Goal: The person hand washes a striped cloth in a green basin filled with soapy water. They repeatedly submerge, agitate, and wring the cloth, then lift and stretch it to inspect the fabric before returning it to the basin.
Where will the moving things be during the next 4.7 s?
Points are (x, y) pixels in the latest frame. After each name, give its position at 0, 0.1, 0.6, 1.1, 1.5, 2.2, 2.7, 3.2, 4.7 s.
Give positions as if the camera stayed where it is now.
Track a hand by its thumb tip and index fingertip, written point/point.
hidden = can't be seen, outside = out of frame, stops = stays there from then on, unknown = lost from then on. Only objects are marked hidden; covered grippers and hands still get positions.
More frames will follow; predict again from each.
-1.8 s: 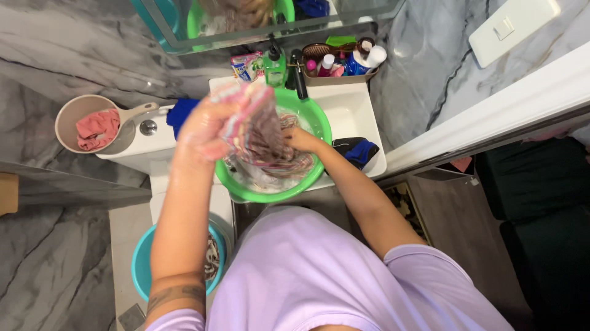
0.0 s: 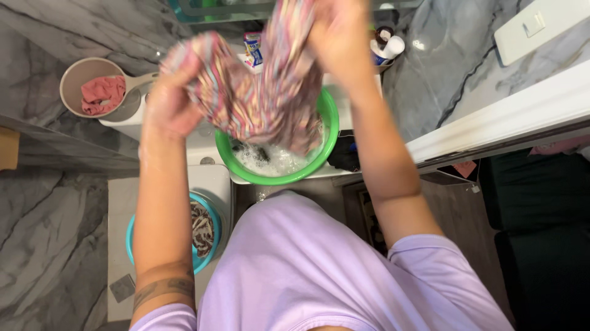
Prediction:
pink striped cloth: (263, 95) (265, 120) (248, 112) (285, 118) (276, 136) (279, 122) (270, 126) (276, 129) (272, 112)
left hand: (196, 60)/(211, 46) (215, 74)/(224, 62) (206, 104)/(208, 54) (218, 100)/(233, 90) (252, 121)/(257, 106) (236, 118)/(245, 113) (221, 88)/(230, 86) (279, 106)/(284, 107) (233, 86)/(244, 82)
right hand: (294, 40)/(304, 31) (294, 76)/(296, 73) (297, 134)/(296, 116) (337, 80)/(329, 78) (293, 126)/(298, 104) (338, 58)/(333, 61) (282, 131)/(282, 107) (273, 104)/(275, 106) (274, 134)/(287, 104)

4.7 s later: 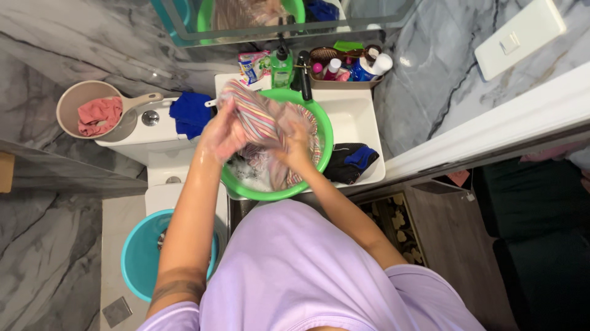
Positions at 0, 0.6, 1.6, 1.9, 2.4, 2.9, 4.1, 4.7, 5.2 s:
pink striped cloth: (272, 131) (274, 147) (266, 151) (284, 146) (286, 146) (271, 143) (280, 151) (269, 133) (261, 138)
left hand: (234, 107)/(244, 103) (275, 130)/(279, 129) (222, 121)/(235, 123) (257, 126)/(267, 127) (270, 130)/(278, 132) (268, 156)/(272, 153) (275, 136)/(281, 137) (195, 121)/(220, 113) (211, 101)/(216, 105)
right hand: (274, 152)/(286, 123) (270, 126)/(274, 132) (284, 145)/(283, 134) (249, 149)/(254, 147) (251, 151)/(257, 155) (283, 123)/(296, 103) (267, 134)/(274, 144) (340, 81)/(337, 86) (279, 146)/(282, 133)

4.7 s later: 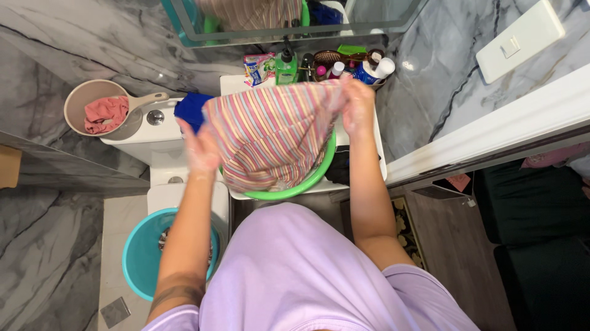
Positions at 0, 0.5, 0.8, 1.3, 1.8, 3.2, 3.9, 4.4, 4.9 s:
pink striped cloth: (270, 133) (263, 139) (287, 147) (286, 149) (271, 143) (271, 155) (269, 152) (289, 150) (272, 140)
left hand: (198, 120)/(222, 113) (214, 100)/(219, 105) (266, 127)/(273, 132) (272, 135)/(281, 132) (254, 140)/(256, 139) (255, 125)/(257, 125) (235, 123)/(243, 122) (274, 133)/(279, 133) (222, 125)/(242, 125)
right hand: (342, 84)/(339, 88) (280, 147)/(283, 134) (256, 143)/(262, 144) (250, 148)/(259, 152) (300, 120)/(307, 112) (280, 128)/(284, 134) (281, 132)/(280, 132) (258, 143)/(264, 149) (326, 100)/(325, 115)

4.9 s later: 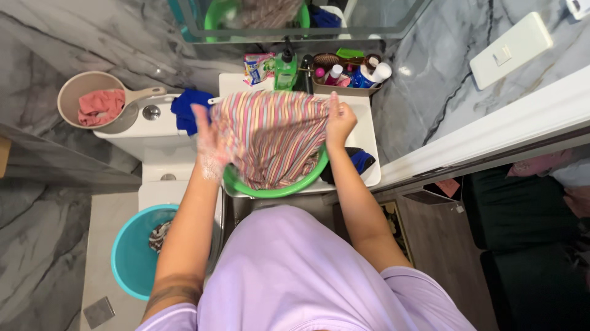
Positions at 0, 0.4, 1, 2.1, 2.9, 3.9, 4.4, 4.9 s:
pink striped cloth: (274, 136) (260, 146) (280, 151) (263, 140) (291, 146) (287, 148) stops
left hand: (224, 120)/(244, 121) (233, 128)/(243, 127) (275, 131)/(280, 133) (222, 113)/(230, 110) (277, 131)/(281, 131) (271, 138)/(274, 137) stops
right hand: (328, 98)/(327, 114) (270, 158)/(275, 138) (265, 133)/(270, 138) (277, 144)/(284, 121) (262, 138)/(265, 142) (258, 140)/(266, 146) (249, 153)/(257, 155) (248, 157)/(252, 158)

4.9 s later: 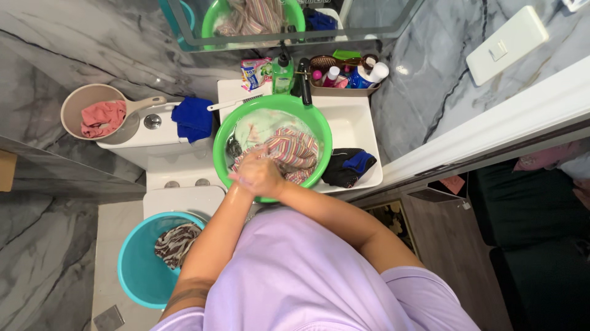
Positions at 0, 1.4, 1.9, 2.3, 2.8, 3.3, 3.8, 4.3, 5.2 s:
pink striped cloth: (286, 154) (279, 158) (277, 142) (265, 143) (281, 153) (290, 148) (276, 141) (278, 154) (281, 157)
left hand: (266, 143)/(270, 141) (272, 146)/(276, 143) (263, 146)/(263, 137) (227, 109)/(235, 104) (271, 136)/(277, 133) (271, 135)/(274, 133) (245, 128)/(247, 115) (276, 138)/(280, 134) (275, 139)/(279, 135)
right hand: (245, 163)/(250, 164) (265, 148)/(267, 151) (300, 106)/(312, 95) (282, 141)/(285, 128) (265, 132)/(269, 140) (255, 145)/(257, 146) (318, 108)/(316, 120) (286, 133)/(292, 113) (288, 112)/(298, 125)

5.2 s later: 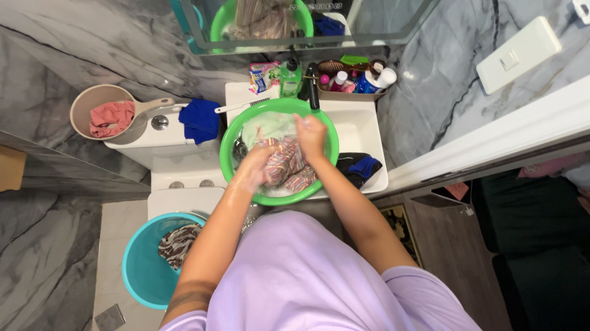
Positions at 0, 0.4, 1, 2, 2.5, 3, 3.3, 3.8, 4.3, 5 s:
pink striped cloth: (286, 162) (273, 117) (275, 142) (296, 146) (284, 155) (273, 157) (291, 157) (298, 156) (282, 148) (293, 151)
left hand: (280, 144)/(284, 141) (172, 127)/(222, 97) (221, 113)/(233, 114) (278, 140)/(283, 140) (258, 131)/(266, 132) (239, 136)/(249, 129) (269, 132)/(276, 131) (281, 142)/(289, 142) (264, 146)/(271, 143) (262, 119)/(265, 118)
right hand: (294, 117)/(303, 131) (335, 59)/(338, 79) (282, 156)/(282, 146) (269, 142)/(275, 146) (291, 133)/(297, 138) (289, 153)/(290, 138) (265, 152)/(270, 151) (251, 163)/(262, 166) (323, 108)/(324, 107) (275, 147)/(276, 146)

